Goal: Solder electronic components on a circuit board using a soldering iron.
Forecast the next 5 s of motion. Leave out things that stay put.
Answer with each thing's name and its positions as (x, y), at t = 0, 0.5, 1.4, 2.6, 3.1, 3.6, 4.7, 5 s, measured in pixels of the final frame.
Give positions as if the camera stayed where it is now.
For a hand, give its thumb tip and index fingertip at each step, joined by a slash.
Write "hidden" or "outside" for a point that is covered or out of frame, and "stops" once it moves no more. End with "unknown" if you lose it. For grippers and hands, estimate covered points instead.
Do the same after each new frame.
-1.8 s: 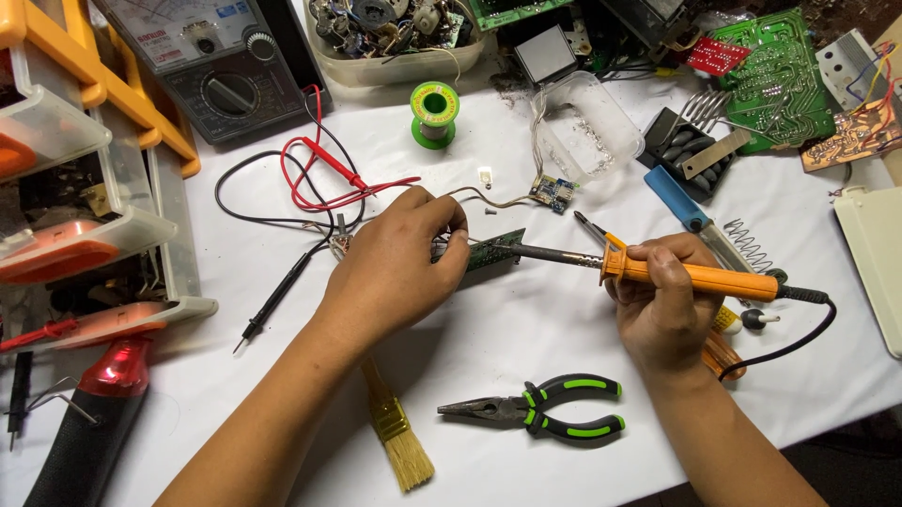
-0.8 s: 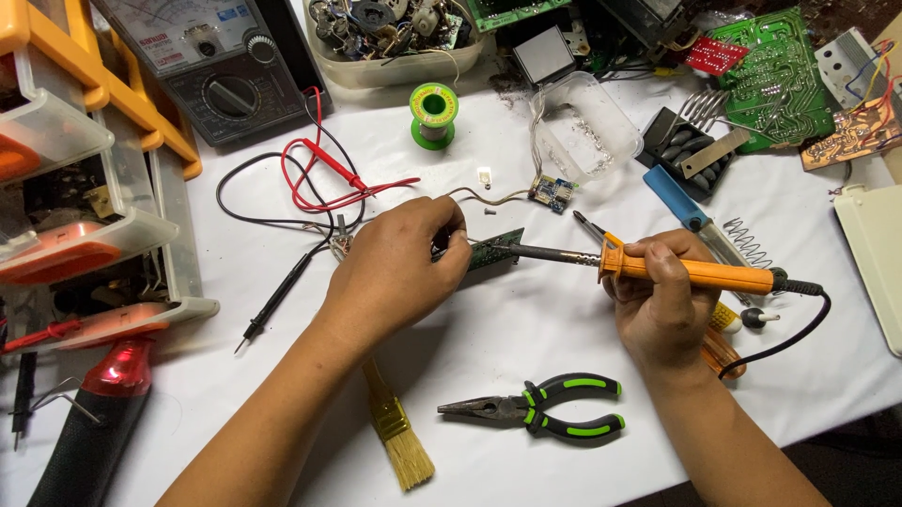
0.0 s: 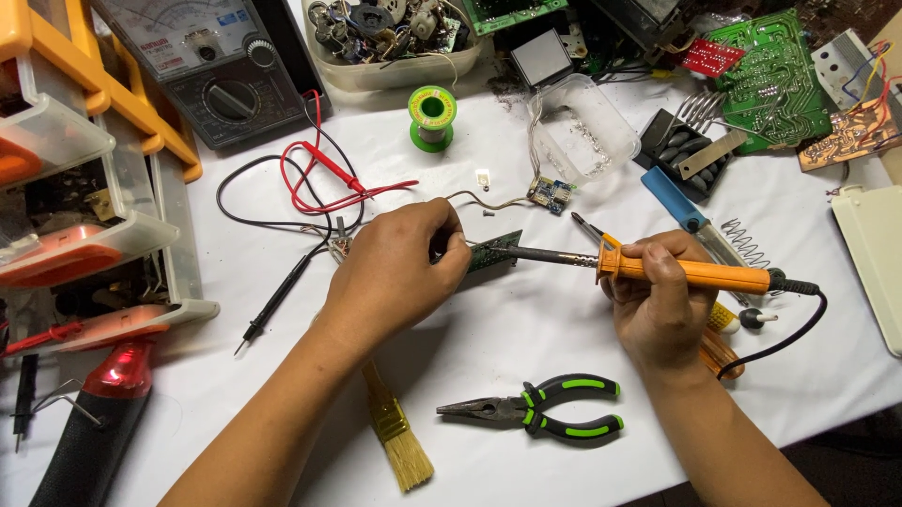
left hand: (454, 240)/(454, 241) (454, 238)/(454, 240) (452, 240)/(454, 240) (452, 231)/(456, 230) (453, 229)/(457, 226) stops

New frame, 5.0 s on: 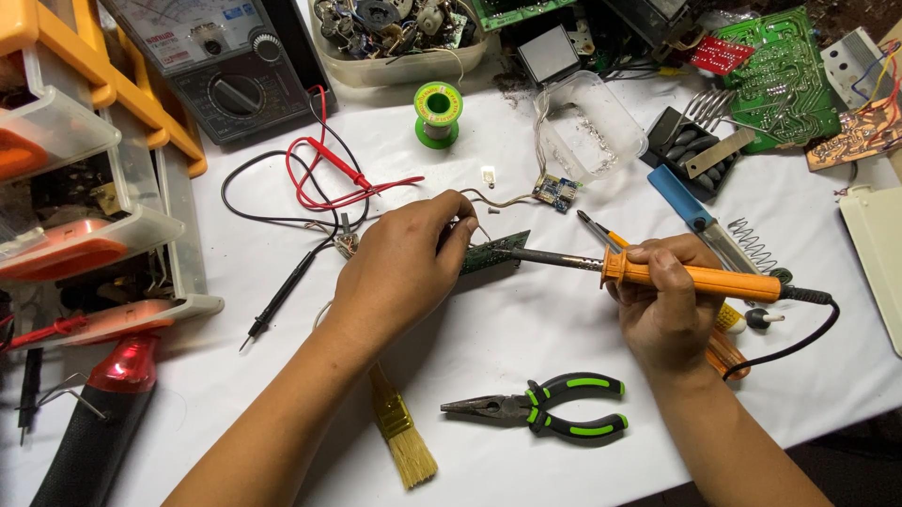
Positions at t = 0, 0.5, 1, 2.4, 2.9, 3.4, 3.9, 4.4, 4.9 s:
orange soldering iron: (645, 272) (644, 272) (643, 272) (646, 274) (646, 274) (656, 284) (719, 300) (694, 288) (664, 281)
narrow dark green circuit board with wires: (464, 263) (464, 263) (464, 263) (467, 262) (467, 261) (470, 263) (480, 280) (475, 266) (475, 265)
short piece of solder wire: (479, 230) (480, 228) (479, 228) (482, 229) (482, 228) (485, 238) (487, 248) (486, 244) (485, 240)
left hand: (461, 224)/(469, 220) (461, 225)/(469, 220) (461, 224)/(469, 219) (464, 227)/(470, 224) (464, 227)/(470, 223) (469, 237)/(472, 234) (482, 268)/(471, 272) (472, 244)/(462, 247) (471, 239)/(465, 244)
right hand: (659, 257)/(638, 266) (656, 255)/(634, 264) (655, 256)/(636, 265) (660, 257)/(638, 266) (657, 256)/(641, 269) (664, 269)/(649, 277) (739, 282)/(713, 293) (710, 272)/(691, 282) (677, 267)/(658, 274)

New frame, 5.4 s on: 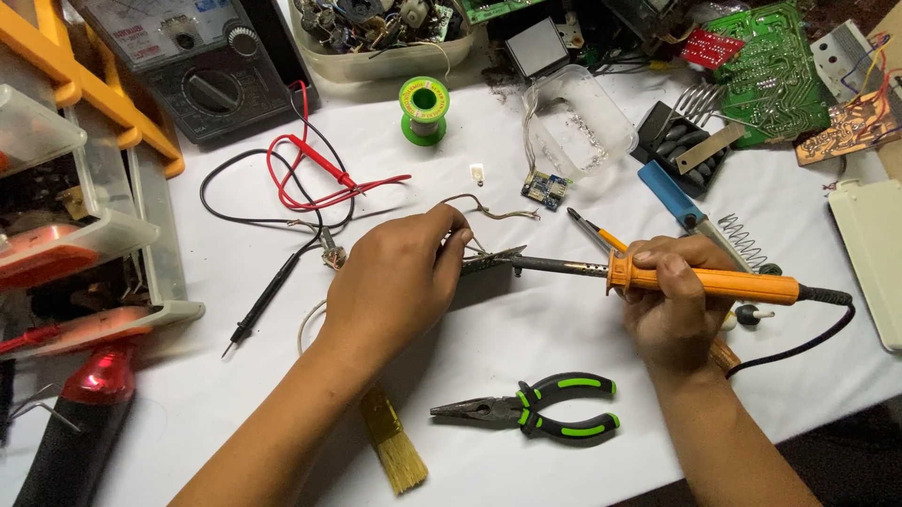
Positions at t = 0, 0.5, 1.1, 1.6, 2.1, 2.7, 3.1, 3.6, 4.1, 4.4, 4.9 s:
orange soldering iron: (651, 277) (653, 277) (650, 277) (659, 274) (677, 271) (690, 276) (700, 278) (701, 282) (687, 286) (670, 286) (651, 278)
narrow dark green circuit board with wires: (461, 268) (460, 268) (456, 264) (436, 260) (436, 260) (442, 289) (443, 289) (445, 298) (436, 272) (436, 263) (443, 259)
short piece of solder wire: (474, 239) (473, 236) (469, 216) (437, 174) (369, 165) stops
left hand: (460, 239)/(451, 242) (458, 236)/(447, 240) (456, 218)/(440, 224) (423, 180)/(413, 180) (402, 203)/(372, 150) (373, 317)/(376, 305) (365, 329)/(380, 312) (395, 333)/(377, 334) (384, 293)/(383, 276) (406, 256)/(390, 246) (444, 226)/(442, 233)
right hand: (667, 262)/(647, 269) (670, 261)/(651, 271) (666, 262)/(649, 272) (676, 257)/(655, 265) (697, 257)/(675, 263) (709, 261)/(691, 270) (725, 263)/(706, 272) (721, 268)/(704, 274) (708, 272)/(684, 277) (686, 270)/(667, 277) (668, 265)/(643, 272)

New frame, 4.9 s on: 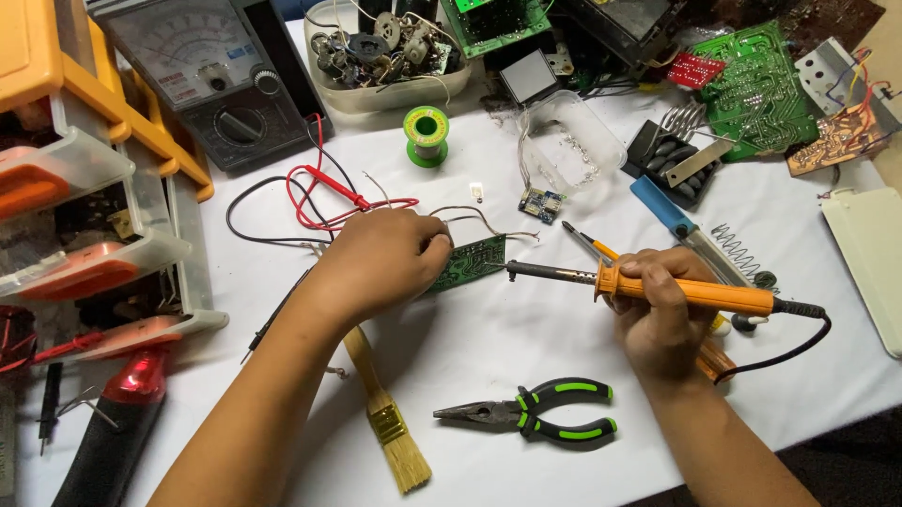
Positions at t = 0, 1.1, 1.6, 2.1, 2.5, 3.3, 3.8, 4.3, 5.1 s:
orange soldering iron: (640, 286) (644, 295) (637, 285) (630, 279) (626, 273) stops
left hand: (444, 240)/(444, 247) (434, 227)/(439, 228) (436, 238)/(441, 241) stops
right hand: (655, 273)/(632, 280) (657, 276)/(641, 286) (652, 270)/(634, 279) (644, 258)/(628, 269) (640, 258)/(621, 268) stops

